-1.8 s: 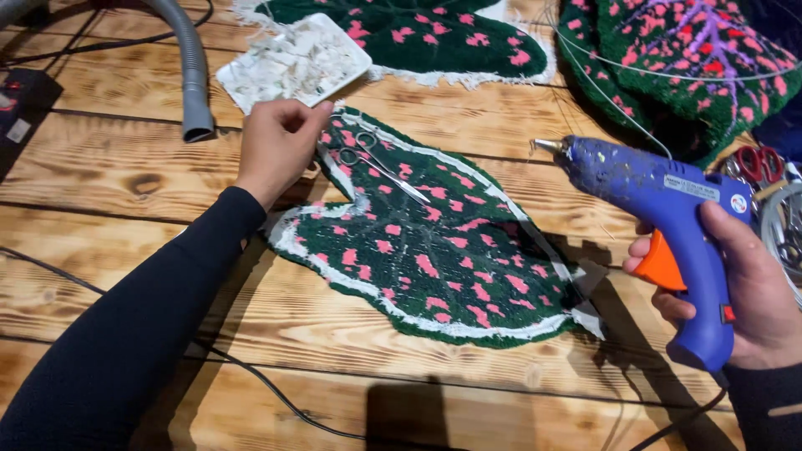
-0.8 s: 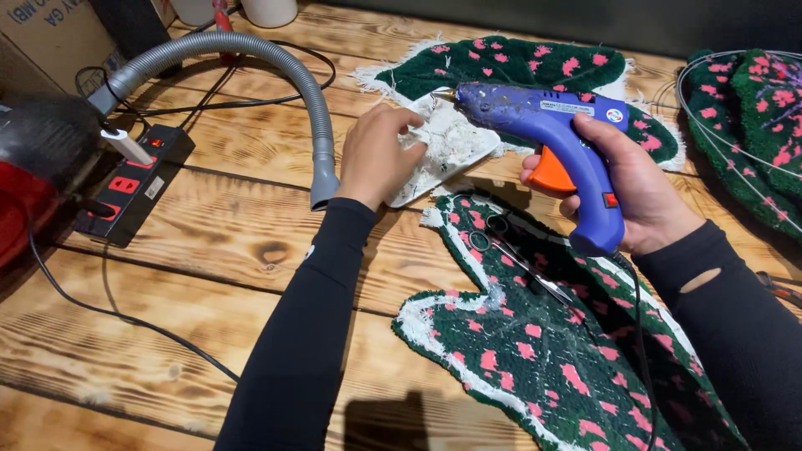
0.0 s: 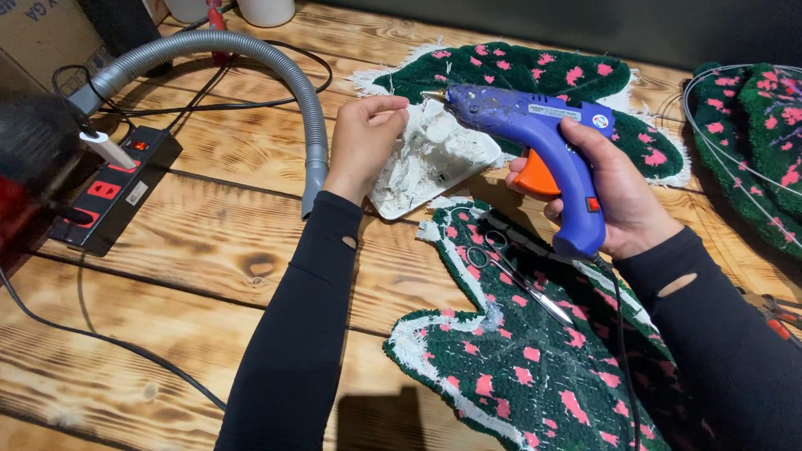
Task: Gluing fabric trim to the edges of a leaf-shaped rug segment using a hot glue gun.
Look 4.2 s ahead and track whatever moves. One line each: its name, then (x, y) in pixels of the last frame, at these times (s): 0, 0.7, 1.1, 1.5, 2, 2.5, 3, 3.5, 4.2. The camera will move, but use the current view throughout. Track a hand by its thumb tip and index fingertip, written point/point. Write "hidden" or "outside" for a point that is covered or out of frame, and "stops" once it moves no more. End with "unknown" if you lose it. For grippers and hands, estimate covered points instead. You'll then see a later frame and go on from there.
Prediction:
white fabric scrap: (420, 121) (416, 119) (414, 115) (413, 110) (411, 110) (393, 108) (412, 108) (417, 104) (421, 102)
left hand: (407, 114)/(407, 105) (408, 110)/(410, 96) (403, 107)/(407, 94) (402, 100)/(406, 90) (399, 100)/(402, 89) (384, 96)/(383, 84) (402, 101)/(402, 85) (405, 99)/(406, 78) (414, 100)/(413, 77)
right hand: (572, 120)/(525, 137) (556, 122)/(509, 144) (557, 125)/(511, 146) (556, 123)/(509, 143) (548, 123)/(509, 144) (566, 129)/(525, 154) (564, 125)/(518, 144) stops

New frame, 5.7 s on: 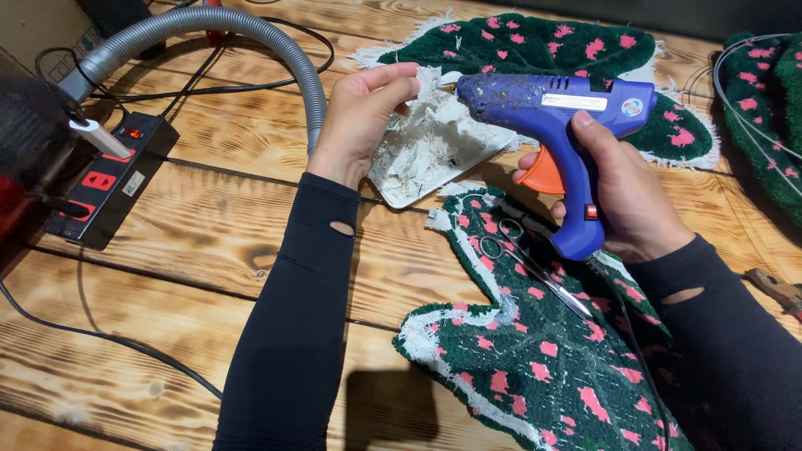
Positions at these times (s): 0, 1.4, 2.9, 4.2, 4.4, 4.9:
blue hot glue gun: (564, 121) (576, 129) (583, 130) (576, 138) (580, 136) (583, 132)
white fabric scrap: (429, 90) (436, 112) hidden hidden hidden hidden
left hand: (416, 85)/(419, 69) (419, 101)/(424, 77) (403, 108)/(398, 105) (445, 112)/(433, 110) (449, 131)/(440, 116) (438, 102)/(430, 105)
right hand: (583, 113)/(535, 131) (601, 116)/(547, 136) (609, 121)/(558, 137) (601, 125)/(550, 148) (606, 124)/(555, 144) (609, 123)/(557, 141)

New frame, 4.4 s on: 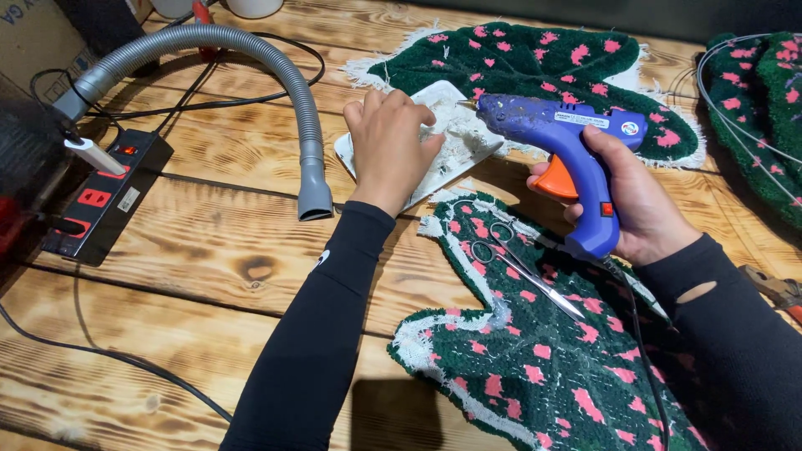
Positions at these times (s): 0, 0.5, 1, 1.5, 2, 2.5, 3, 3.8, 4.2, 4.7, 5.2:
blue hot glue gun: (568, 138) (570, 135) (557, 131) (557, 129) (561, 129) (584, 129) (617, 139) (637, 157) (636, 156) (647, 161) (793, 267)
left hand: (440, 137)/(430, 123) (427, 109)/(419, 112) (421, 97)/(415, 101) (425, 98)/(413, 103) (437, 104)/(420, 107) (408, 107)/(404, 109) (402, 77)/(414, 69) (398, 68)/(403, 83) (410, 94)/(403, 50) (399, 63)/(394, 87) (485, 116)/(493, 105)
right hand: (591, 126)/(543, 147) (594, 124)/(545, 144) (584, 121)/(532, 143) (579, 124)/(532, 142) (579, 125)/(532, 150) (611, 121)/(557, 147) (646, 126)/(586, 142) (670, 146)/(608, 154) (667, 144)/(603, 152) (679, 152)/(611, 162) outside/(745, 257)

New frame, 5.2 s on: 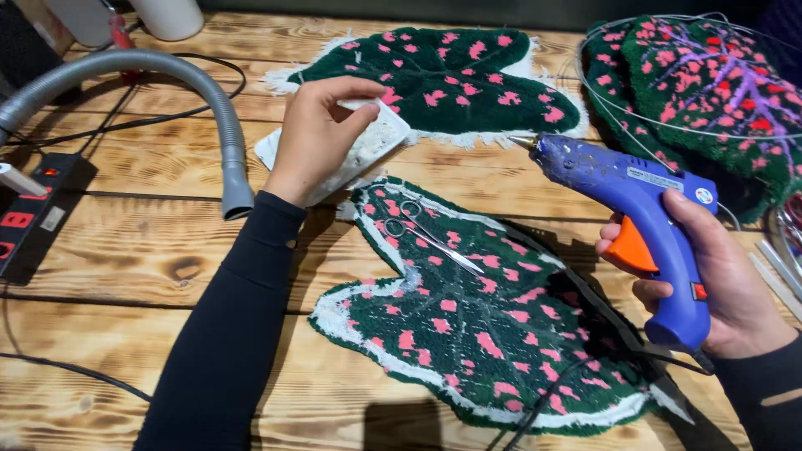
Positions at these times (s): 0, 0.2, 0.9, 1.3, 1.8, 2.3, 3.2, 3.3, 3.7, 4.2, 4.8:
blue hot glue gun: (640, 200) (723, 259) outside outside outside (767, 323) (760, 345) (763, 353) (743, 366) (751, 371) (758, 375)
green and pink leaf rug with white trim: (470, 313) (470, 313) (481, 330) (452, 340) (457, 344) (455, 351) stops
left hand: (376, 102)/(383, 92) (434, 140)/(414, 160) (565, 295)/(549, 259) (534, 284)/(504, 253) (618, 281)/(586, 273) (614, 273)/(599, 276) stops
right hand: (674, 193)/(609, 199) (761, 254)/(685, 261) outside outside/(796, 362) outside/(772, 339) (787, 326)/(749, 352) (763, 368)/(740, 360) (754, 377)/(739, 365) (731, 399)/(734, 380) (737, 402)/(745, 389) (742, 404)/(759, 398)

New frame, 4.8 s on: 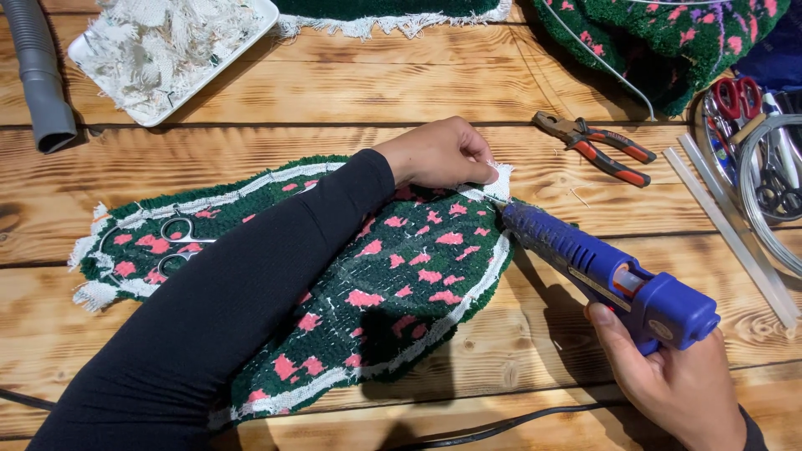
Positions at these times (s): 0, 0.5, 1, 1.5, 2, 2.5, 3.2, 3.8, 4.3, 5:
blue hot glue gun: (618, 282) (617, 281) (608, 281) (640, 272) (640, 254) (638, 251) (639, 264) (627, 301) (676, 274) (675, 261)
left hand: (496, 180)/(482, 183) (497, 180)/(482, 181) (495, 181)/(482, 182) (499, 179)/(495, 179) (501, 174)/(492, 175) (500, 174)/(494, 176) (499, 171)/(494, 176) (498, 186)/(496, 187) (482, 215)/(482, 208) (491, 242)/(491, 213)
right hand: (596, 311)/(615, 304) (596, 314)/(612, 303) (591, 318)/(606, 288) (630, 299)/(616, 277) (642, 275)/(610, 259) (640, 271)/(612, 260) (628, 291)/(614, 275) (609, 339)/(610, 308) (699, 297)/(642, 279) (708, 281)/(647, 274)

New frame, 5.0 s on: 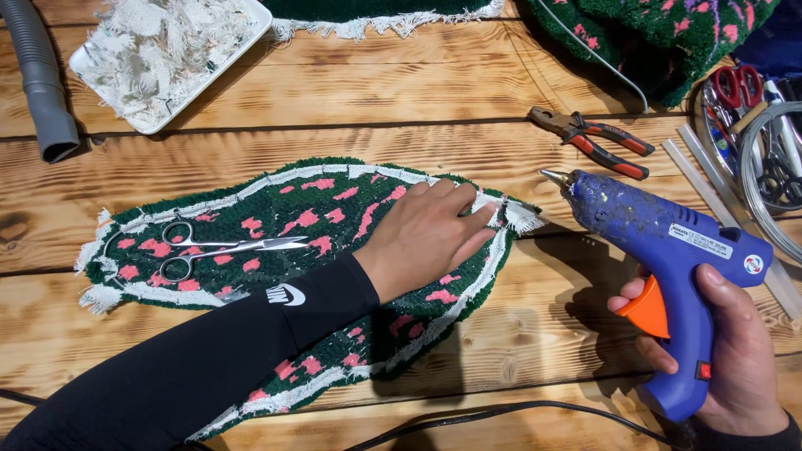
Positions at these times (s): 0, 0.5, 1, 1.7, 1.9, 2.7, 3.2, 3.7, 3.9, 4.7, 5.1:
blue hot glue gun: (677, 253) (673, 255) (666, 254) (683, 255) (683, 260) (647, 259) (649, 257) (648, 262) (652, 264) (663, 268) (668, 269)
left hand: (490, 239)/(489, 211) (486, 242)/(490, 214) (486, 244)/(482, 219) (522, 208)/(514, 199) (521, 178)/(511, 175) stops
right hand: (711, 272)/(649, 267) (704, 272)/(640, 263) (702, 271)/(639, 262) (724, 271)/(657, 268) (724, 276)/(654, 268) (662, 272)/(620, 285) (654, 274)/(619, 273) (648, 283)/(616, 285) (653, 284)/(622, 286) (662, 285)/(632, 279) (666, 285)/(638, 280)

